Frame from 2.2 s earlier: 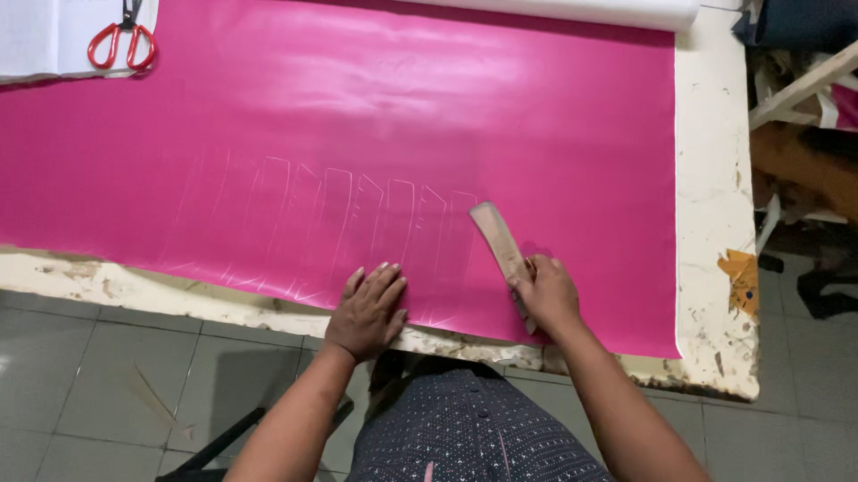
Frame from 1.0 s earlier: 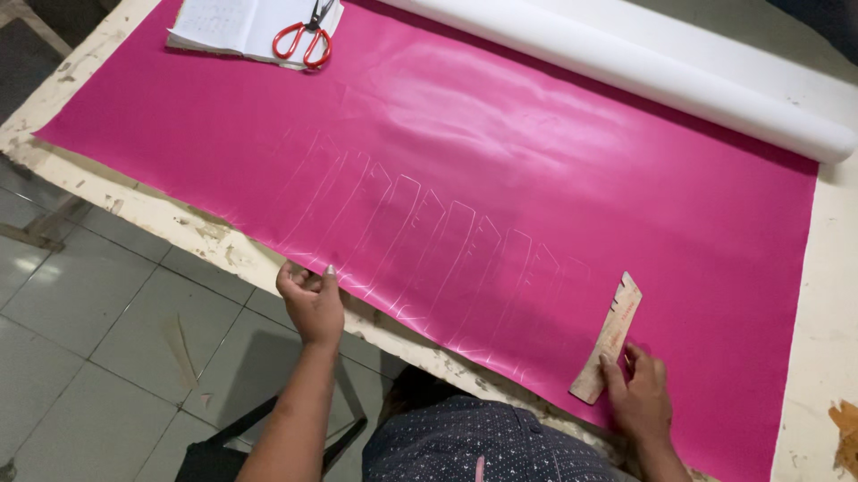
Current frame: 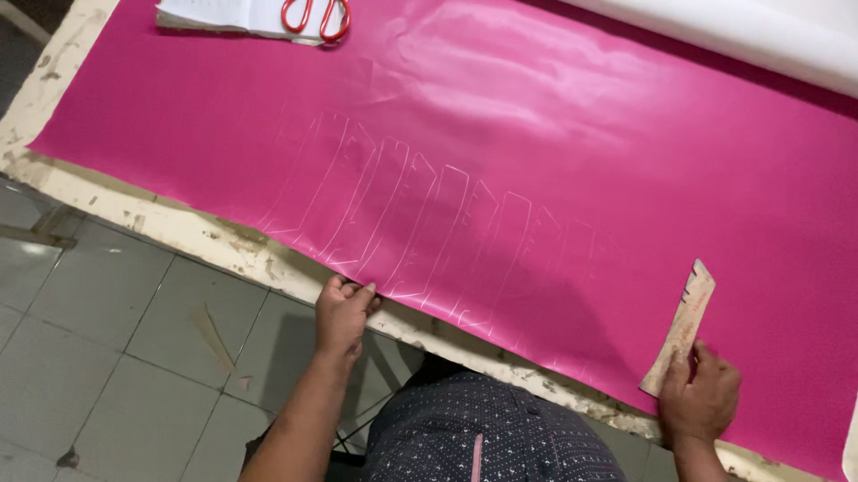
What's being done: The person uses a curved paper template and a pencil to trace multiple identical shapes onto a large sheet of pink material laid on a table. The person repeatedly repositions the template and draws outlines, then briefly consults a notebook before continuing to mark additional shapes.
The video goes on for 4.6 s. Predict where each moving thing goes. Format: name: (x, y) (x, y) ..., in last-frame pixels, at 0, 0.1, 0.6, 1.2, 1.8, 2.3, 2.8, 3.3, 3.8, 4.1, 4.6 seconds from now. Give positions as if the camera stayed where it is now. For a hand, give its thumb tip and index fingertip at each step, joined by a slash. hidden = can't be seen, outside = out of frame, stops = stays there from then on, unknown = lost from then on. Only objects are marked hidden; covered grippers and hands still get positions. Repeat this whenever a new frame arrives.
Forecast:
curved paper template: (682, 328) (682, 328) (681, 327) (679, 328) (678, 333) (677, 333) (656, 343) stops
small thin pencil: (694, 359) (694, 360) (691, 358) (691, 361) (691, 364) (688, 363) (667, 388) stops
left hand: (371, 285)/(365, 277) (373, 287)/(365, 276) (382, 290)/(368, 283) (428, 291)/(421, 271) (529, 327)/(531, 297) (604, 376)/(618, 343) (620, 393)/(637, 351) (617, 359)/(637, 351) (622, 378)/(636, 349) (623, 392)/(636, 349) (623, 394)/(631, 350)
right hand: (676, 358)/(698, 345) (677, 359)/(699, 346) (676, 359)/(697, 342) (677, 359)/(697, 342) (675, 363)/(696, 347) (674, 360)/(695, 344) (645, 408)/(667, 365) (643, 407)/(661, 365) stops

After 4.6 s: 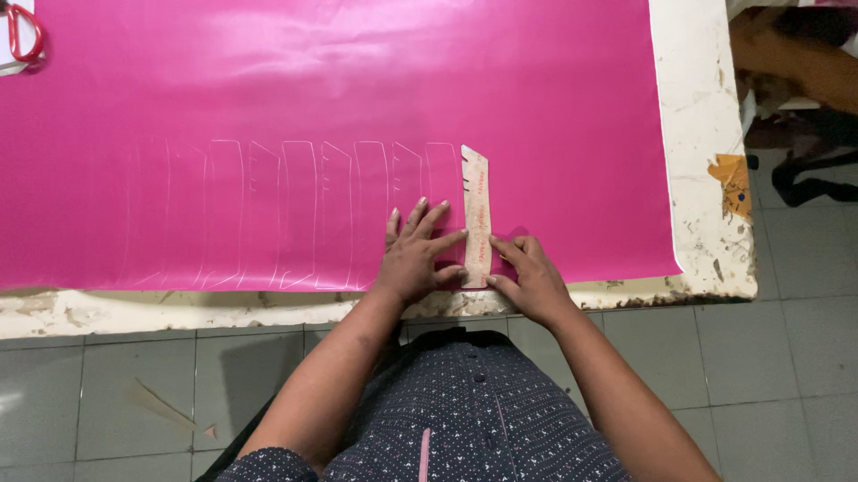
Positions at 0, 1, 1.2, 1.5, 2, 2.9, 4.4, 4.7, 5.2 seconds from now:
small thin pencil: (501, 257) (501, 256) (501, 256) (502, 230) (464, 222) (470, 167) (477, 136) (499, 143) (504, 253)
left hand: (467, 275)/(464, 234) (465, 280)/(462, 233) (469, 279)/(471, 233) (474, 283)/(480, 257) (493, 294)/(488, 274) (491, 265)/(485, 259) (485, 267)/(485, 260) (484, 267)/(484, 260) (459, 268)/(477, 253)
right hand: (490, 281)/(492, 238) (489, 282)/(493, 237) (489, 282)/(494, 238) (497, 239)/(498, 230) (459, 229)/(465, 225) (468, 168)/(473, 166) (472, 132)/(477, 131) (492, 143)/(498, 142) (503, 257)/(504, 255)

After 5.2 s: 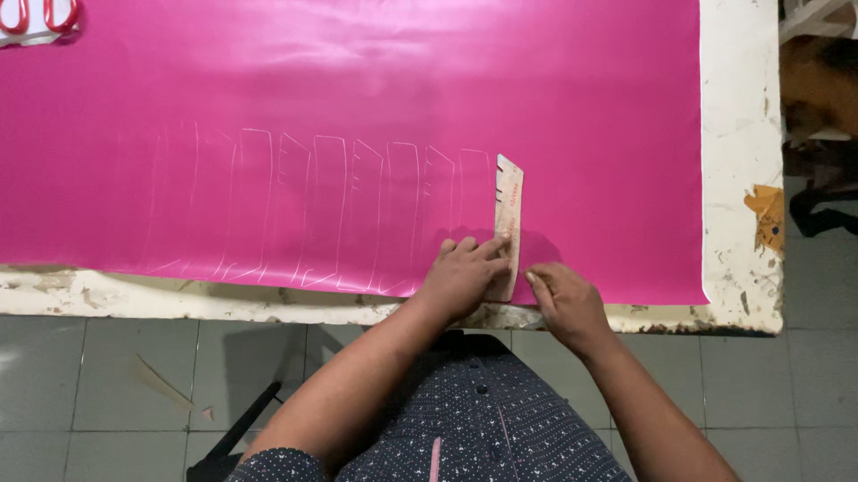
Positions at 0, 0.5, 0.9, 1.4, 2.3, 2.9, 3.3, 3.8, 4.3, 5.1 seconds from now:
small thin pencil: (531, 272) (520, 307) (497, 306) (506, 252) (546, 245) (551, 244) (552, 246) (552, 245) (548, 245) (544, 249)
left hand: (482, 282)/(502, 269) (493, 266)/(500, 260) (491, 256)/(499, 260) (487, 247)/(501, 250) (345, 304)/(324, 279) (293, 287)/(277, 273) (271, 280)/(251, 267) (263, 268)/(256, 264) (273, 230)/(246, 206) (393, 242)/(387, 212)
right hand: (530, 276)/(531, 273) (524, 313)/(523, 307) (498, 312)/(495, 304) (509, 260)/(510, 256) (536, 252)/(543, 232) (540, 250)/(548, 229) (540, 251)/(548, 229) (539, 250)/(547, 229) (538, 251)/(547, 231) (534, 255)/(542, 235)

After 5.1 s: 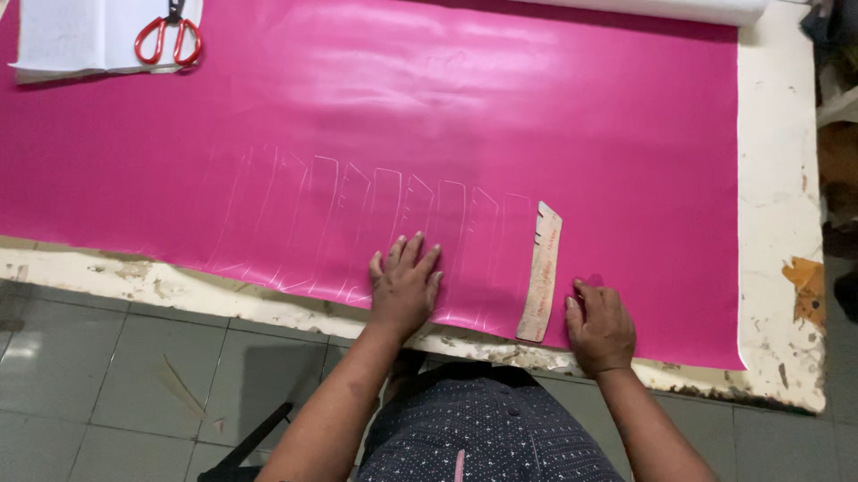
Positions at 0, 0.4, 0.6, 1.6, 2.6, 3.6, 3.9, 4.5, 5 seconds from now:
curved paper template: (543, 272) (543, 272) (543, 272) (575, 272) stops
small thin pencil: (579, 299) (579, 300) (582, 301) (600, 313) (593, 329) (592, 329) (591, 329) (590, 329) (592, 276)
left hand: (436, 274)/(432, 246) (498, 305)/(502, 273) (504, 313)/(508, 280) (526, 325)/(526, 286) (557, 347)/(561, 297) (557, 344)/(561, 298) (557, 344)/(561, 298) (556, 344)/(560, 297) (564, 341)/(564, 297)
right hand: (569, 303)/(578, 285) (571, 303)/(578, 287) (555, 295)/(574, 281) (583, 324)/(599, 295) (576, 342)/(585, 316) (576, 343)/(585, 316) (575, 343)/(585, 317) (575, 343)/(585, 318) (601, 285)/(600, 286)

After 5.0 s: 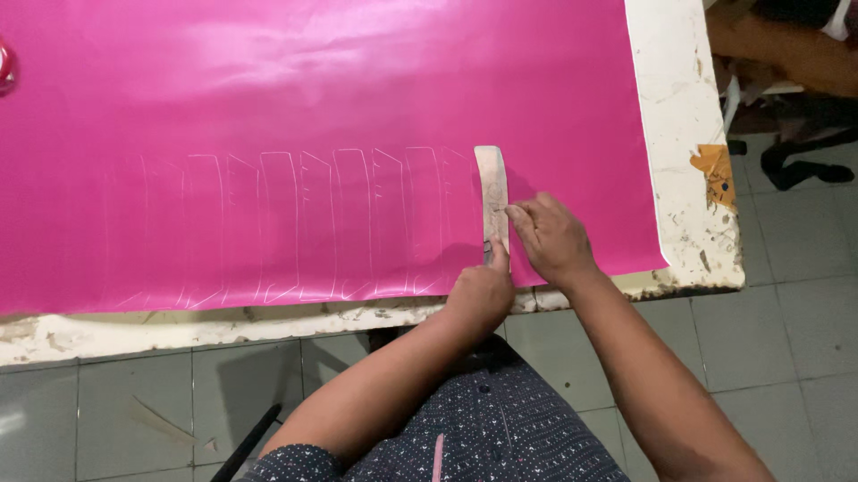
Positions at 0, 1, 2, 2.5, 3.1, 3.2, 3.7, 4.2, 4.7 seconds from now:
small thin pencil: (507, 209) (480, 149) (516, 167) (525, 269) (501, 285) (500, 285) (502, 274) (505, 260) (501, 245)
left hand: (498, 279)/(489, 236) (498, 270)/(497, 252) (500, 269)/(499, 255) (483, 262)/(495, 253) (482, 259)/(486, 260) (483, 261)/(486, 259) (485, 256)/(490, 256) (485, 243)/(490, 248) (485, 237)/(493, 233)
right hand: (515, 215)/(518, 216) (474, 143)/(479, 141) (512, 162)/(518, 163) (524, 271)/(526, 268) (501, 291)/(500, 288) (501, 292)/(500, 288) (500, 279)/(501, 273) (500, 265)/(504, 258) (500, 248)/(501, 243)

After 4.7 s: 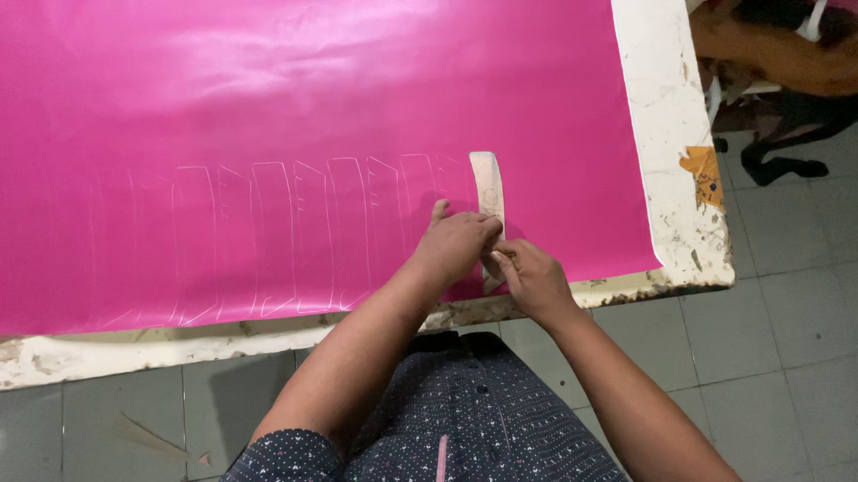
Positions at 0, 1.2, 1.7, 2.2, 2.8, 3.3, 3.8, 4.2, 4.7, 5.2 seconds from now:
curved paper template: (492, 218) (434, 226) (267, 223) (200, 231) (80, 193) outside outside stops
small thin pencil: (497, 250) (475, 272) (465, 225) (477, 211) (303, 196) (163, 155) (189, 161) (197, 163) stops
left hand: (481, 242)/(489, 238) (441, 268)/(424, 241) (263, 248)/(252, 230) (205, 253)/(189, 237) (82, 223)/(70, 201) outside outside outside outside outside
right hand: (497, 253)/(497, 248) (461, 279)/(463, 278) (464, 230)/(464, 222) (463, 221)/(479, 201) (298, 204)/(303, 190) (155, 161)/(164, 145) (183, 168)/(191, 150) (192, 171)/(200, 155) stops

